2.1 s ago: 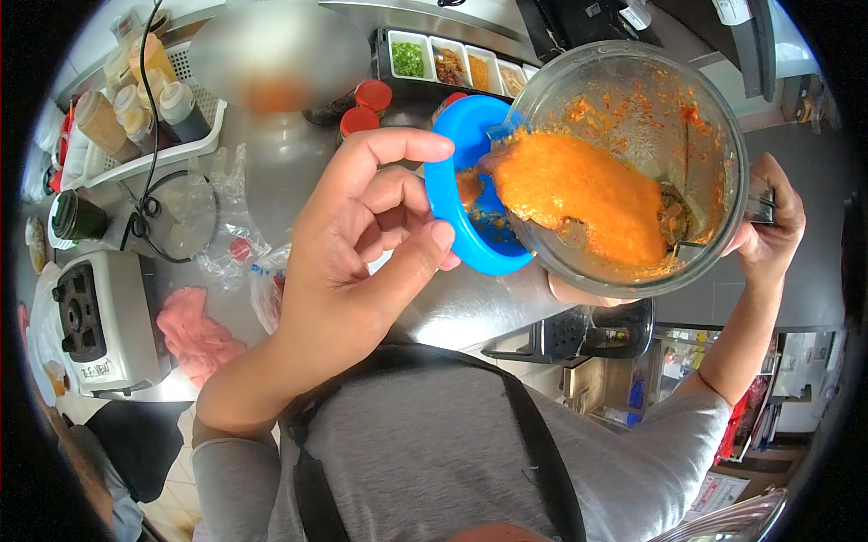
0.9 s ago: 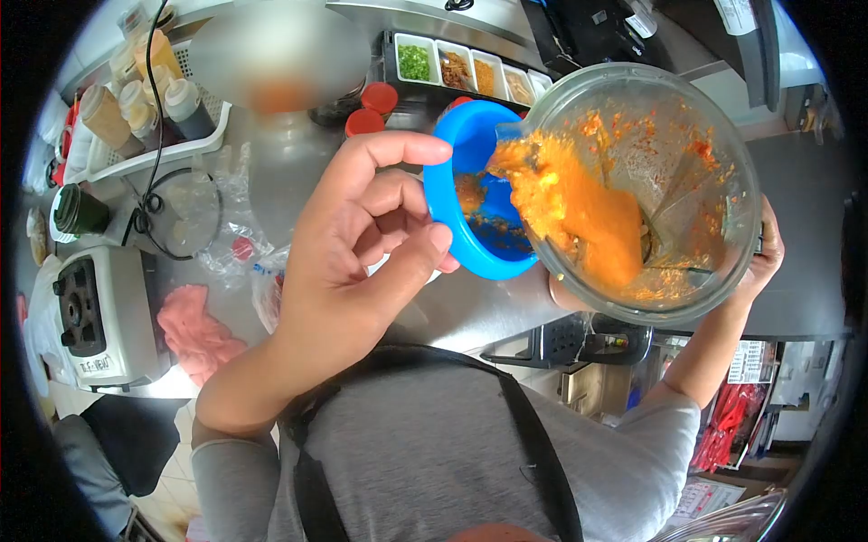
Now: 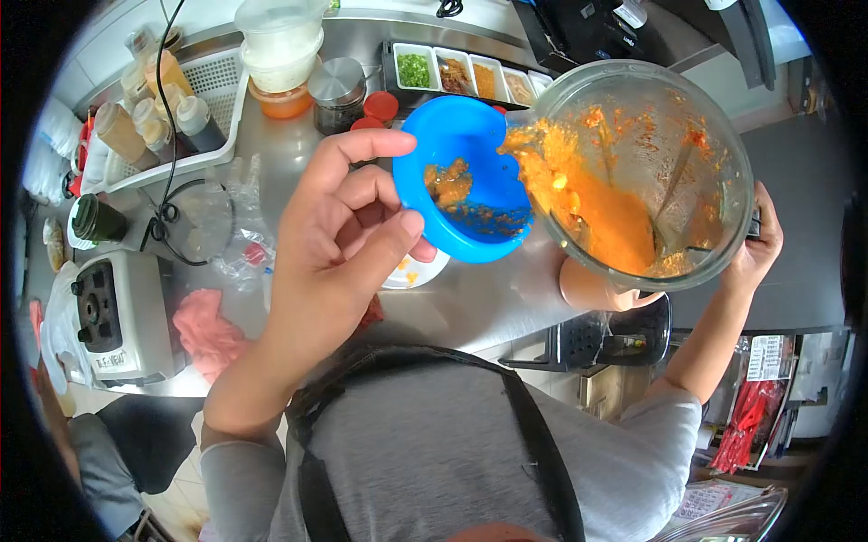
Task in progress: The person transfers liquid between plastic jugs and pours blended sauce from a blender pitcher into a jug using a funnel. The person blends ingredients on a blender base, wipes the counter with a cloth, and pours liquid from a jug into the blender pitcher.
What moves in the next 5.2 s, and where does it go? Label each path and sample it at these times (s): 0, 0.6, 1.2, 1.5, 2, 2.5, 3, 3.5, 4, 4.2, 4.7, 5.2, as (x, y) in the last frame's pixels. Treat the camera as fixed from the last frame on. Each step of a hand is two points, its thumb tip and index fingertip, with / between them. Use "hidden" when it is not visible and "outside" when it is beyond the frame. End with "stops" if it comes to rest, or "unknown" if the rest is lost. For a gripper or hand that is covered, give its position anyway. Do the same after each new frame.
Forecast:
clear blender pitcher: (637, 179) (632, 185) (622, 172) (607, 167) (608, 177) (600, 181) (604, 182) (614, 197) (617, 205) (645, 279) (238, 413) hidden
left hand: (420, 217)/(407, 142) (411, 218)/(392, 143) (262, 305)/(246, 267) (240, 369)/(232, 355) (275, 365)/(264, 349) (289, 377)/(263, 352) (308, 343)/(258, 323) (518, 227)/(482, 152) (486, 234)/(368, 132) (270, 318)/(185, 277) (219, 363)/(214, 348) (115, 420)/(110, 408)
right hand: (718, 230)/(731, 183) (715, 257)/(732, 203) (715, 220)/(731, 163) (701, 195)/(705, 159) (688, 205)/(688, 180) (673, 205)/(684, 182) (678, 210)/(682, 190) (689, 240)/(679, 220) (694, 254)/(694, 225) (741, 324)/(738, 284) unknown

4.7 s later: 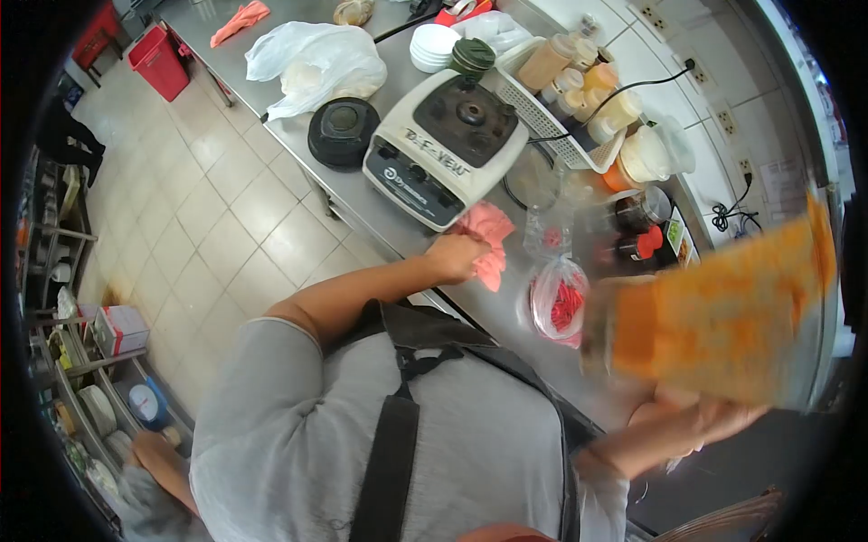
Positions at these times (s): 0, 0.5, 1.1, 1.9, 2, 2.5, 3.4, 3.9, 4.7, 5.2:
clear blender pitcher: (719, 322) (557, 54) (519, 39) (534, 34) (531, 36) (535, 36) (519, 56) stops
black blender lid: (343, 133) (343, 133) (347, 135) hidden outside outside outside outside outside outside
pink cloth: (486, 241) (472, 255) stops
left hand: (473, 268)/(479, 255) (339, 178)/(348, 165) (354, 163)/(368, 112) unknown
right hand: (777, 390)/(775, 362) (635, 109)/(630, 129) (557, 42)/(577, 54) (575, 40)/(582, 63) (568, 51)/(576, 68) (568, 53)/(578, 63) (456, 180)/(480, 166) (416, 182)/(410, 163) stops

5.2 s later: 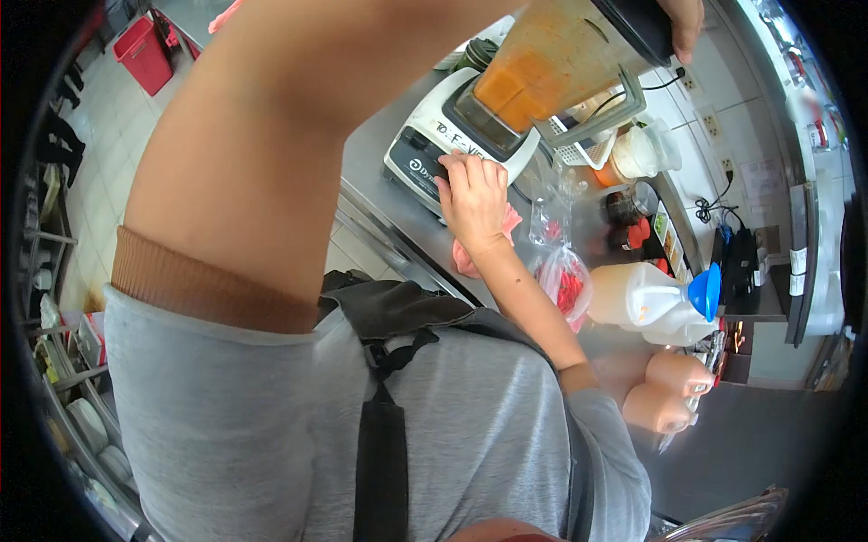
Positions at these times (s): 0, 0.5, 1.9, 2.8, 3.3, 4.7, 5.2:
black blender lid: (637, 27) hidden (654, 18) stops
pink cloth: (475, 247) hidden (623, 280) (617, 298) (592, 304) (590, 350) (629, 326)

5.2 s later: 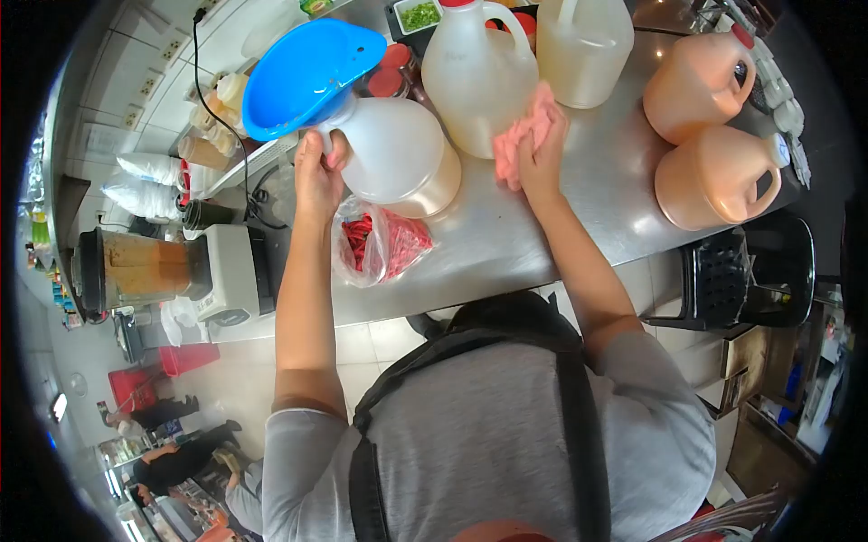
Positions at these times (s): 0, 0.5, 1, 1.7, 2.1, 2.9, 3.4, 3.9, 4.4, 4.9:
blue funnel: (309, 79) (306, 94) (305, 95) (278, 105) stops
pink cloth: (523, 135) (433, 177) (508, 205) (479, 261) (491, 233) (505, 144) (510, 205) (496, 210) stops
uncapped translucent plastic jug: (397, 154) (380, 170) (384, 164) (396, 172) stops
red-capped jug of yellowish liquid: (480, 79) (480, 79) (480, 79) (480, 79) (484, 88) (569, 119) (564, 109) stops
left hand: (307, 130)/(338, 127) (310, 123)/(323, 128) (308, 123)/(322, 142) (499, 289)/(493, 266) (511, 243)/(509, 223) (500, 132)/(501, 117) (537, 210)/(530, 188) outside unknown
right hand: (530, 126)/(546, 99) (427, 178)/(434, 135) (494, 200)/(497, 168) (525, 77)/(534, 40) (491, 26)/(494, 17) (578, 100)/(594, 61) (628, 41)/(622, 12) unknown

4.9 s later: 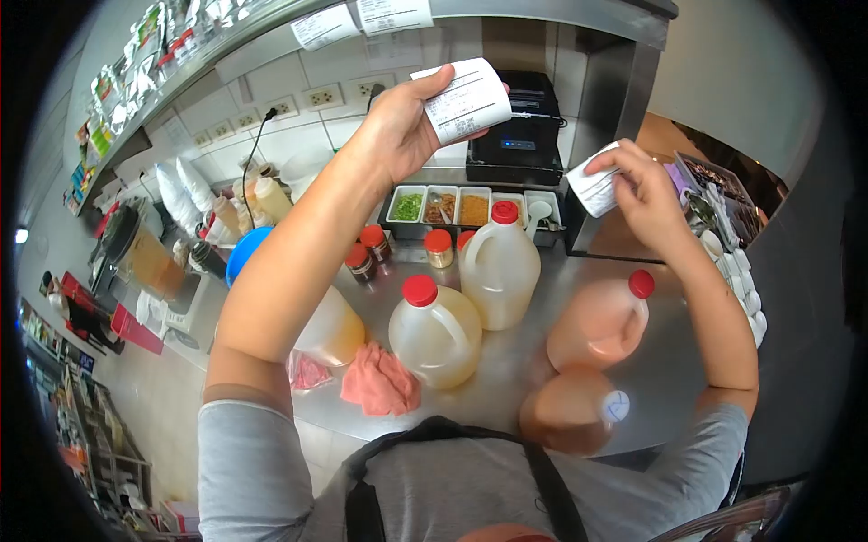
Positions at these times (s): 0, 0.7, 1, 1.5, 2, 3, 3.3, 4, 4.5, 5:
white paper order ticket: (597, 179) (548, 223) (637, 159) (657, 87) (689, 111) (631, 243) (631, 243) hidden hidden hidden
white paper order ticket: (464, 100) (476, 178) (587, 72) (614, 34) (618, 26) hidden hidden hidden hidden hidden
white paper order ticket: hidden (415, 121) (107, 309) hidden hidden hidden hidden hidden hidden hidden
left hand: (449, 62)/(481, 74) (400, 114)/(430, 111) (100, 327)/(103, 302) (110, 436)/(105, 431) (139, 384)/(129, 379) (163, 477)/(145, 473) (133, 485)/(125, 472) (172, 342)/(168, 329) (168, 338)/(167, 329) (171, 390)/(169, 381)
right hand: (616, 178)/(594, 169) (501, 174)/(496, 178) (604, 86)/(595, 97) (638, 23)/(638, 50) (680, 64)/(686, 74) (627, 259)/(627, 248) (673, 258)/(665, 236) (246, 448)/(244, 404) (152, 359)/(156, 332) (124, 267)/(132, 267)

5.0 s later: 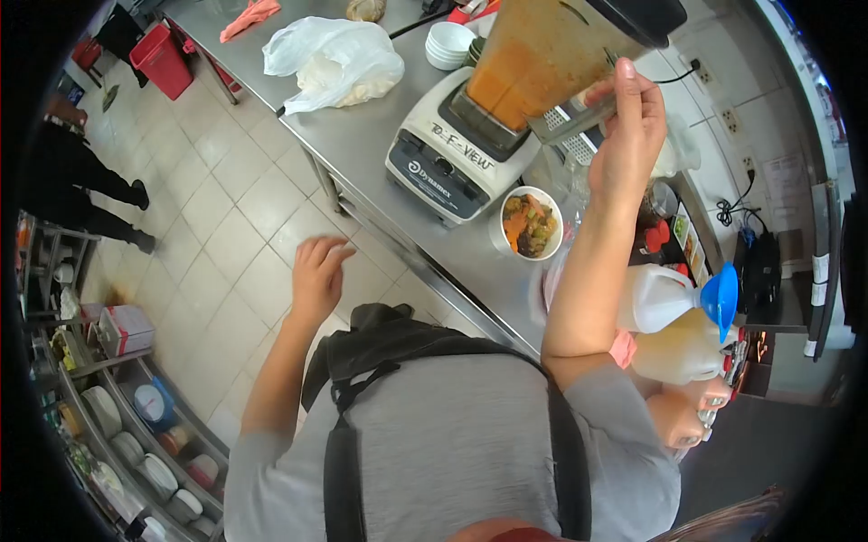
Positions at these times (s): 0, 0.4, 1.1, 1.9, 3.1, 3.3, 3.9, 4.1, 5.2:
clear blender pitcher: (549, 65) (552, 46) (691, 409) (736, 378) (753, 342) (753, 339) (752, 336) (754, 334) (759, 341)
black blender lid: (640, 16) outside (780, 390) (767, 251) (666, 239) stops
left hand: (335, 261)/(350, 248) (281, 298)/(289, 289) (753, 415)/(806, 363) (771, 214)/(777, 228) (711, 322)/(742, 267) (713, 323)/(743, 265) (712, 322)/(738, 263) (712, 322)/(737, 263) (713, 320)/(741, 269)
right hand: (628, 66)/(612, 72) (646, 55)/(617, 87) (747, 440)/(741, 422) (760, 417)/(754, 413) (779, 365)/(784, 354) (781, 363)/(786, 351) (780, 360)/(784, 349) (782, 358)/(787, 344) (785, 365)/(792, 352)

